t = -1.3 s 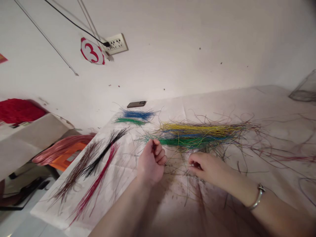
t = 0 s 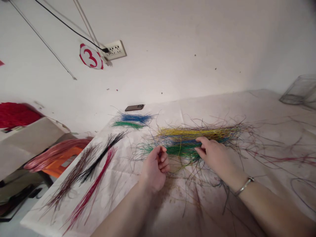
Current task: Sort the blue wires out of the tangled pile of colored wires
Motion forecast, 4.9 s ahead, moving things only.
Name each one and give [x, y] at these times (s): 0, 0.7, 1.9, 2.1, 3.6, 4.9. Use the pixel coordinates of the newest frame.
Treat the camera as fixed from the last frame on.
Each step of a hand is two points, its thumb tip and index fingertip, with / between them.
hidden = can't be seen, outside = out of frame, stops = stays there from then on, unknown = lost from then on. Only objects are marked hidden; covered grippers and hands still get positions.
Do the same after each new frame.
small bunch of blue wires: [159, 155] [161, 155] [167, 156] [170, 157] [174, 160] [163, 155]
left hand: [162, 147]/[164, 151] [164, 147]/[165, 152] [170, 149]/[173, 154] [172, 151]/[176, 154] [180, 153]/[180, 163] [164, 152]/[169, 161]
right hand: [198, 148]/[197, 142] [200, 146]/[199, 147] [193, 152]/[195, 156] [191, 156]/[193, 158] [186, 170]/[187, 174] [188, 166]/[187, 167]

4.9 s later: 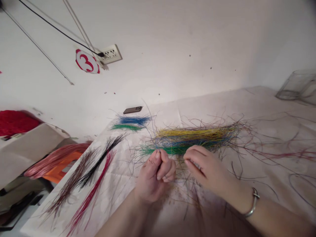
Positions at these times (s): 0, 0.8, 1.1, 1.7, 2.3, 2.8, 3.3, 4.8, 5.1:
small bunch of blue wires: [159, 157] [164, 158] [171, 160] [150, 152] [154, 151] [159, 158] [184, 172] [159, 157] [162, 158]
left hand: [160, 154]/[165, 163] [167, 149]/[171, 157] [175, 154]/[179, 160] [150, 145]/[154, 154] [154, 146]/[156, 161] [160, 152]/[160, 169] [187, 178]/[180, 198] [160, 151]/[161, 167] [164, 152]/[165, 166]
right hand: [185, 166]/[184, 168] [189, 153]/[189, 156] [184, 164]/[184, 168] [185, 161]/[189, 167] [185, 167]/[192, 173] [195, 148]/[192, 146] [188, 163]/[176, 148] [199, 145]/[199, 148] [193, 150]/[193, 154]

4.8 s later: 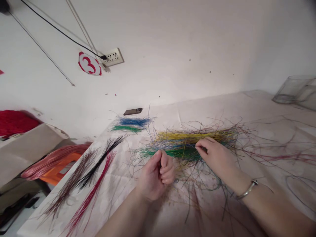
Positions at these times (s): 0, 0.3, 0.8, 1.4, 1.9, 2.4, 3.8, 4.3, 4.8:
small bunch of blue wires: [159, 157] [163, 159] [172, 162] [170, 160] [162, 158] [165, 158] [171, 162] [167, 160] [152, 154]
left hand: [161, 151]/[161, 167] [165, 153]/[166, 166] [178, 160]/[180, 158] [171, 153]/[176, 160] [164, 150]/[167, 160] [167, 151]/[168, 161] [178, 158]/[180, 159] [169, 151]/[177, 156] [151, 145]/[157, 148]
right hand: [199, 147]/[198, 149] [193, 151]/[193, 155] [184, 168]/[184, 173] [181, 174]/[182, 179] [193, 152]/[192, 154] [197, 156]/[197, 158] [188, 161]/[189, 165] [187, 164]/[188, 168] [188, 165]/[189, 169]

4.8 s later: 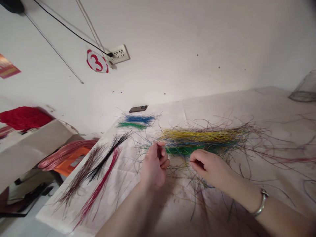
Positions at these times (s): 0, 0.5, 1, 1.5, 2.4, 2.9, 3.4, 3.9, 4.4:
small bunch of blue wires: [157, 151] [153, 150] [176, 157] [166, 153] [162, 154] [167, 155] [175, 159] [170, 156] [169, 156]
left hand: [156, 142]/[163, 145] [153, 141]/[157, 149] [184, 156]/[188, 152] [167, 145]/[171, 150] [167, 144]/[168, 138] [172, 147]/[176, 149] [183, 154]/[186, 156] [173, 148]/[176, 157] [174, 149]/[176, 154]
right hand: [194, 163]/[195, 167] [196, 159]/[196, 163] [194, 161]/[193, 165] [192, 164]/[192, 169] [207, 147]/[205, 148] [201, 149]/[198, 152] [191, 166]/[189, 170] [188, 174]/[189, 181] [207, 143]/[204, 142]

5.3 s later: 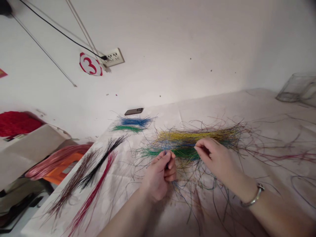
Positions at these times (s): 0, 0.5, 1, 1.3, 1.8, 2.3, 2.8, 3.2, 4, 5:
left hand: [171, 152]/[172, 159] [176, 155]/[180, 159] [169, 151]/[172, 157] [167, 151]/[170, 156] [169, 152]/[170, 156] [168, 152]/[171, 156] [168, 152]/[171, 156] [169, 152]/[172, 157] [169, 152]/[173, 157] [171, 154]/[174, 158]
right hand: [197, 147]/[197, 150] [186, 170]/[186, 174] [185, 170]/[186, 174] [201, 144]/[199, 144] [203, 145]/[201, 147] [203, 142]/[200, 143] [203, 143]/[204, 144] [199, 148]/[196, 139] [200, 147]/[201, 150] [196, 159]/[199, 163]

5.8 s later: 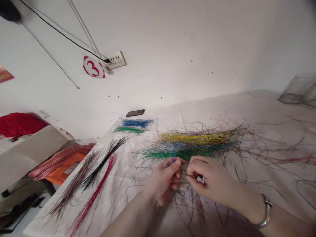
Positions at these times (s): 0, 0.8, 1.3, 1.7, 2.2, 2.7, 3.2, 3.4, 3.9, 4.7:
small bunch of blue wires: [173, 165] [170, 162] [173, 164] [167, 161] [163, 160] [164, 160] stops
left hand: [181, 160]/[181, 167] [175, 157]/[176, 159] [177, 158]/[182, 162] [170, 155]/[176, 163] [167, 151]/[169, 159] [169, 153]/[170, 160] [170, 154]/[171, 160] stops
right hand: [193, 176]/[194, 180] [194, 157]/[192, 157] [185, 177]/[188, 186] [185, 176]/[192, 184] [199, 148]/[198, 150] [204, 147]/[201, 148] [202, 145]/[199, 144] [204, 143]/[201, 142] [212, 140]/[206, 134] [202, 152]/[201, 154]

